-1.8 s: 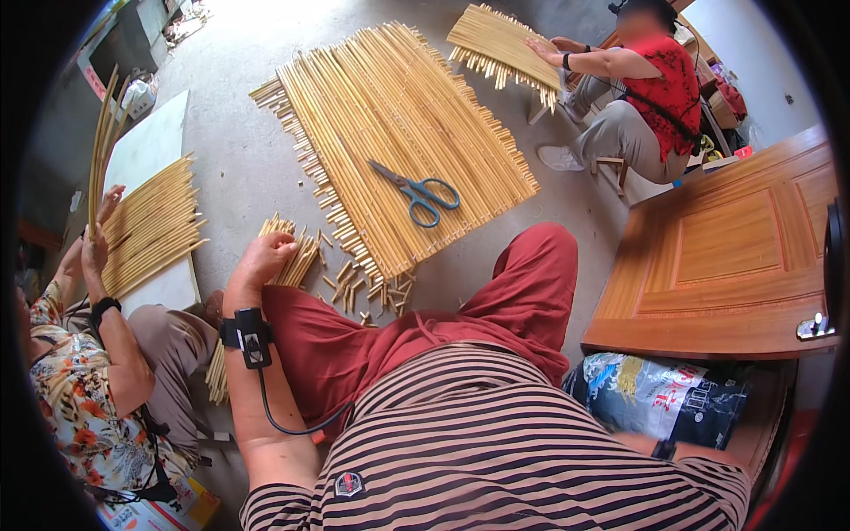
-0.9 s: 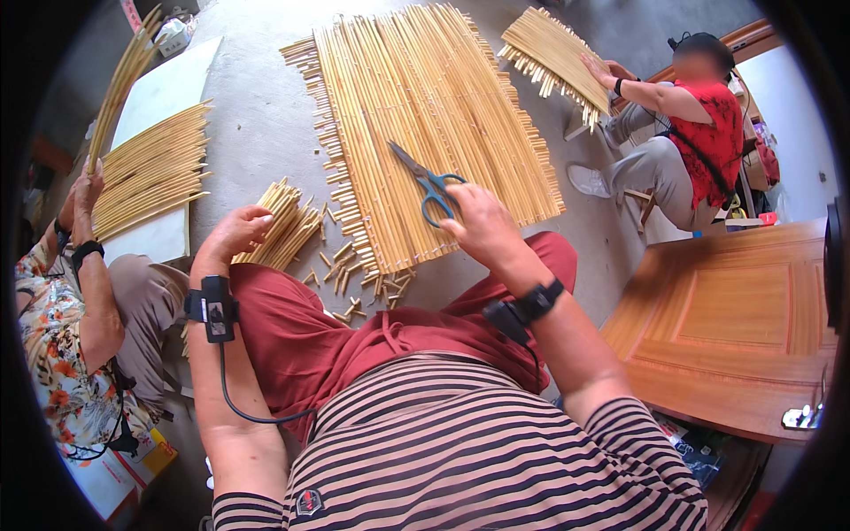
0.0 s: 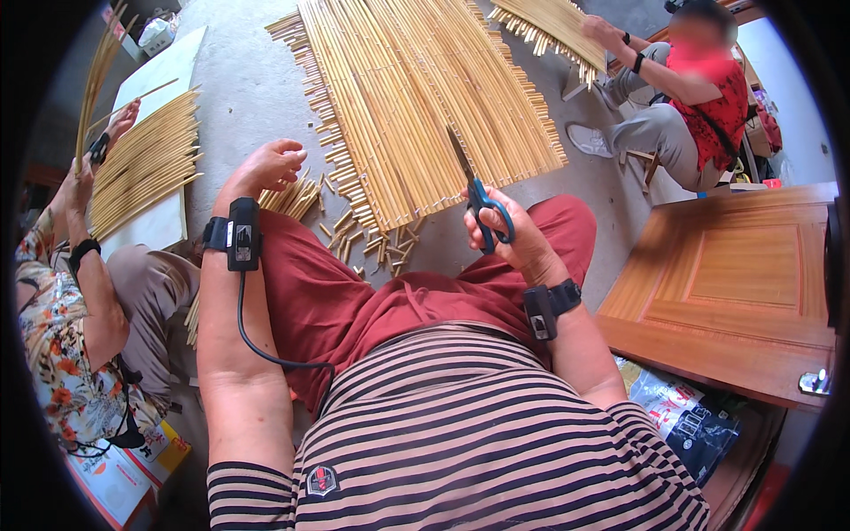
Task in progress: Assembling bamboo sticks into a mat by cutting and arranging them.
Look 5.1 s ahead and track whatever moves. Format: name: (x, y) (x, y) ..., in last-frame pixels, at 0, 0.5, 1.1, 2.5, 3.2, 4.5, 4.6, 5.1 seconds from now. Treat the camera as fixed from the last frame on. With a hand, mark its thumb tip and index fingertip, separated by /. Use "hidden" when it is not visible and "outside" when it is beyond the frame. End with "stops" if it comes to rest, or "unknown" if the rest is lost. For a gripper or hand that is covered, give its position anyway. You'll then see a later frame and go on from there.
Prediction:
blue-handled scissors: (477, 191) (484, 208) (464, 215) (520, 204) stops
large bamboo stick mat: (417, 93) (417, 93) (434, 80) (418, 99) (438, 99) (444, 108) stops
left hand: (305, 148)/(303, 148) (331, 167)/(323, 176) (348, 180)/(350, 169) (363, 192)/(360, 180) (371, 192)/(372, 178) unknown
right hand: (486, 207)/(467, 191) (503, 215)/(473, 212) (460, 224)/(455, 213) (512, 216)/(512, 201) stops

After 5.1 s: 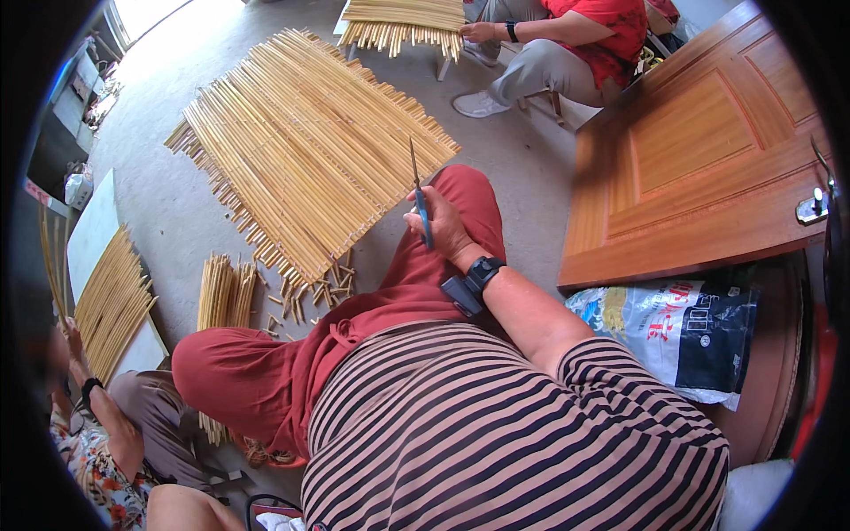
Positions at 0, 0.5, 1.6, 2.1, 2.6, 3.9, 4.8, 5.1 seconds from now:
blue-handled scissors: (420, 198) (419, 199) (420, 199) (415, 199) (415, 212) (388, 279) (385, 295) (384, 294)
large bamboo stick mat: (311, 149) (311, 149) (311, 149) (311, 149) (311, 149) (299, 148) (293, 156) (293, 157)
right hand: (407, 214)/(414, 198) (407, 215)/(414, 197) (407, 214)/(414, 197) (403, 215)/(409, 197) (404, 232)/(405, 214) (384, 300)/(388, 292) (385, 317)/(394, 307) (382, 314)/(391, 308)

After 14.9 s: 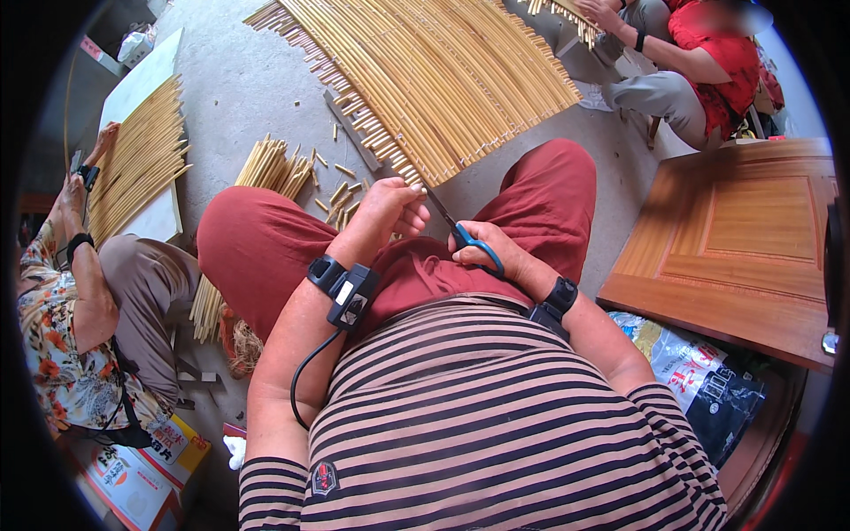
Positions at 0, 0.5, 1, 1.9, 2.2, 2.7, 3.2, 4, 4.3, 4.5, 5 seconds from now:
left hand: (418, 184)/(423, 196) (417, 185)/(423, 196) (414, 184)/(419, 194) (410, 173)/(405, 173) (407, 175)/(410, 179) (410, 176)/(416, 183) stops

